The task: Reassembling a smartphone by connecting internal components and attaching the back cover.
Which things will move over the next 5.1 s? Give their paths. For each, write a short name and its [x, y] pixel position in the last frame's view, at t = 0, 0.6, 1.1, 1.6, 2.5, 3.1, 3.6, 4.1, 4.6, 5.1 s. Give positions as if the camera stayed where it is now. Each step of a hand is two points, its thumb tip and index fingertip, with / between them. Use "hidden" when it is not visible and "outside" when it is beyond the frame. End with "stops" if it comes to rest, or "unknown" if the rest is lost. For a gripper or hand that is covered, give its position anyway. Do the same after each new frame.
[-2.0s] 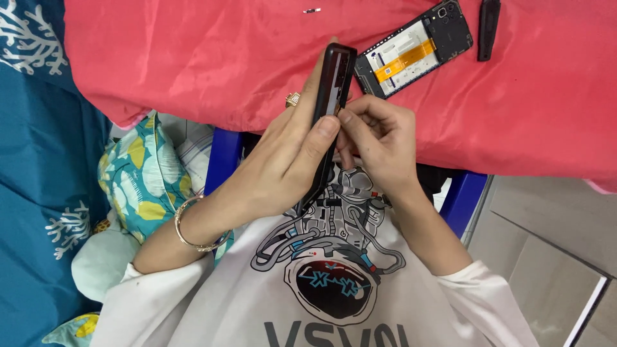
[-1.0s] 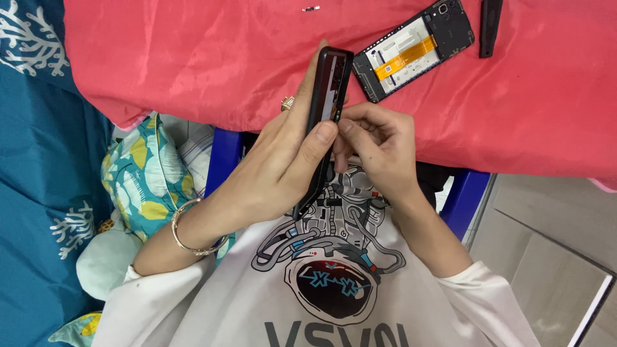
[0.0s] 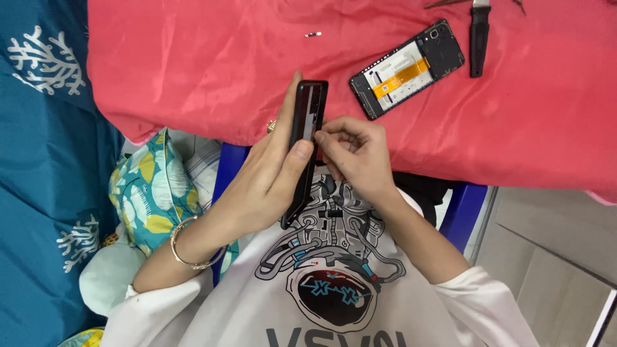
black phone back cover: [305, 149] [266, 138] [257, 134] [250, 133] [237, 138] [244, 134] [283, 123] [310, 129] [315, 134] [317, 134]
small phone side button: [312, 35] [312, 35] [312, 35] [312, 35] hidden hidden [374, 94] [384, 108] [395, 122] [385, 129]
left hand: [306, 141]/[298, 76] [258, 122]/[251, 64] [248, 120]/[243, 70] [226, 108]/[272, 79] [190, 98]/[271, 138] [209, 100]/[277, 117] [257, 85]/[317, 97] [297, 95]/[344, 95] [309, 104]/[351, 88] [318, 117]/[356, 86]
right hand: [315, 134]/[319, 142] [288, 123]/[290, 135] [292, 119]/[286, 126] [332, 107]/[328, 104] [321, 35]/[333, 42] [341, 47]/[341, 49] [377, 101]/[368, 74] [405, 126]/[397, 118] [404, 129]/[405, 121] [392, 129]/[400, 121]

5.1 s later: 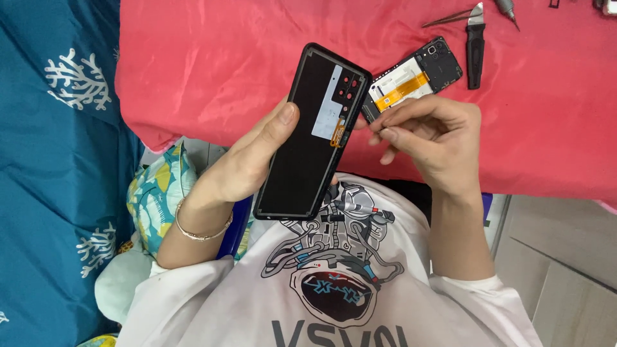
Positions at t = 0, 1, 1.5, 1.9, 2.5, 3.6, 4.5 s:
black phone back cover: [311, 133] [319, 135] [320, 131] [334, 134] [339, 137] [343, 131] [349, 141]
small phone side button: [378, 132] hidden hidden [380, 122] [373, 128] [362, 127] hidden
left hand: [311, 117]/[346, 92] [314, 119]/[356, 98] [311, 112]/[355, 100] [320, 123]/[361, 109] [331, 130]/[361, 113] [345, 143]/[347, 74] [332, 165]/[362, 125]
right hand: [384, 132]/[391, 124] [397, 117]/[391, 105] [393, 109]/[390, 95] [385, 125]/[388, 119] [377, 132]/[381, 132] [362, 129]/[368, 137] [368, 138]/[380, 133]

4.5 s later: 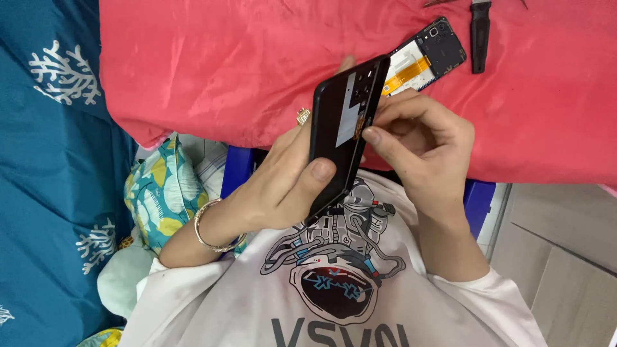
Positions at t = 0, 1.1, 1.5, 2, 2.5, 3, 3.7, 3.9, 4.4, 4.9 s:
black phone back cover: [344, 135] [331, 140] [333, 138] [336, 144] [338, 151] [351, 153] [353, 161] [352, 164] [356, 161] [358, 162]
left hand: [326, 163]/[358, 116] [304, 170]/[327, 116] [320, 174]/[349, 117] [325, 191]/[339, 119] [324, 201]/[346, 120] [343, 135]/[346, 95] [359, 147]/[359, 137] [357, 148]/[358, 138] [349, 138]/[349, 135] [351, 138]/[353, 132]
right hand: [366, 129]/[378, 124] [379, 139]/[371, 128] [369, 142]/[361, 133] [366, 141]/[356, 143] [370, 150]/[363, 140] [374, 137]/[369, 121] [368, 145]/[370, 132] [368, 145]/[368, 129] [374, 146]/[374, 138] [372, 141]/[371, 144]

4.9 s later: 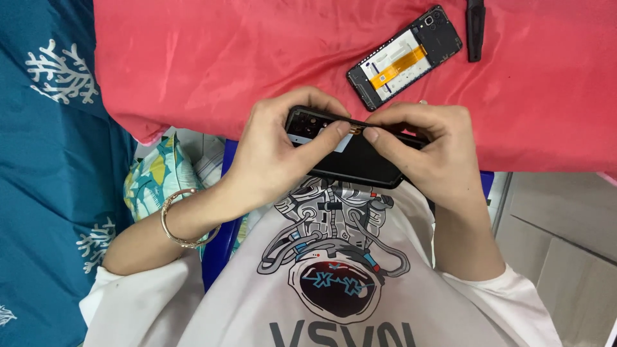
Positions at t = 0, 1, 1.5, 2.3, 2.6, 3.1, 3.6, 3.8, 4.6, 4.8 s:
black phone back cover: [353, 149] [364, 147] [363, 161] [366, 163] [346, 126] [359, 130] [362, 127] [362, 117] [363, 146] [362, 150]
left hand: [345, 124]/[348, 118] [268, 140]/[355, 76] [340, 227]/[350, 88] [358, 235]/[348, 96] [318, 130]/[324, 108] [335, 119]/[345, 106] [351, 112]/[357, 108] [344, 109]/[351, 93] [364, 123]/[367, 108] [362, 128]/[368, 114]
right hand: [367, 128]/[367, 131] [393, 126]/[400, 116] [393, 137]/[393, 124] [407, 141]/[388, 134] [396, 143]/[393, 130] [396, 149]/[389, 127] [402, 140]/[402, 117] [404, 132]/[415, 86] [403, 138]/[397, 126] [403, 140]/[397, 130]

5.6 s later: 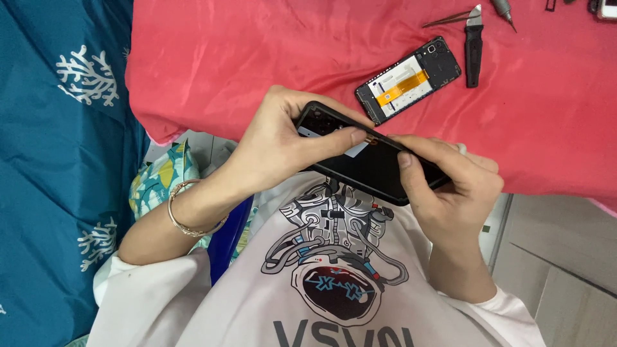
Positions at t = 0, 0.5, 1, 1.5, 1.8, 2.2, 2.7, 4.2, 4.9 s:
black phone back cover: [367, 157] [367, 155] [364, 155] [376, 130] [402, 146] [426, 132] [411, 136] [447, 120] [431, 139]
left hand: [364, 133]/[373, 125] [364, 134]/[370, 123] [359, 133]/[369, 125] [350, 106]/[356, 96] [355, 130]/[365, 124] [363, 138]/[371, 128] [372, 132]/[381, 133] [381, 134]/[388, 123] [375, 135]/[381, 129]
right hand: [402, 149]/[398, 140] [404, 149]/[397, 140] [404, 149]/[395, 140] [414, 131]/[421, 102] [422, 122]/[425, 80] [432, 132]/[469, 42] [397, 160]/[411, 184] [418, 149]/[436, 193] [407, 165]/[409, 194]

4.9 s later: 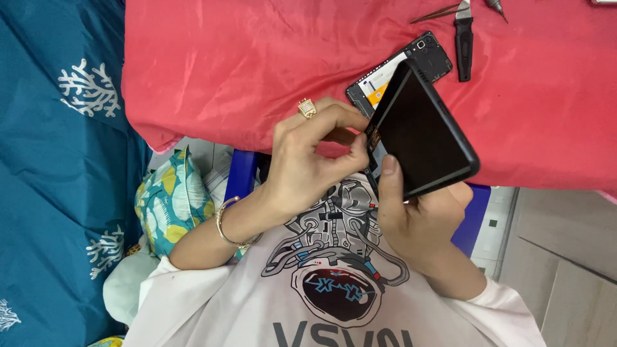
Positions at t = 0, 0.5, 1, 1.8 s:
black phone back cover: [416, 135] [440, 112] [449, 100] outside
left hand: [358, 134]/[363, 127] [365, 129]/[370, 120] [363, 132]/[369, 114] outside
right hand: [392, 162]/[397, 191] [409, 141]/[432, 191] [419, 122]/[425, 152] [234, 158]/[221, 127]

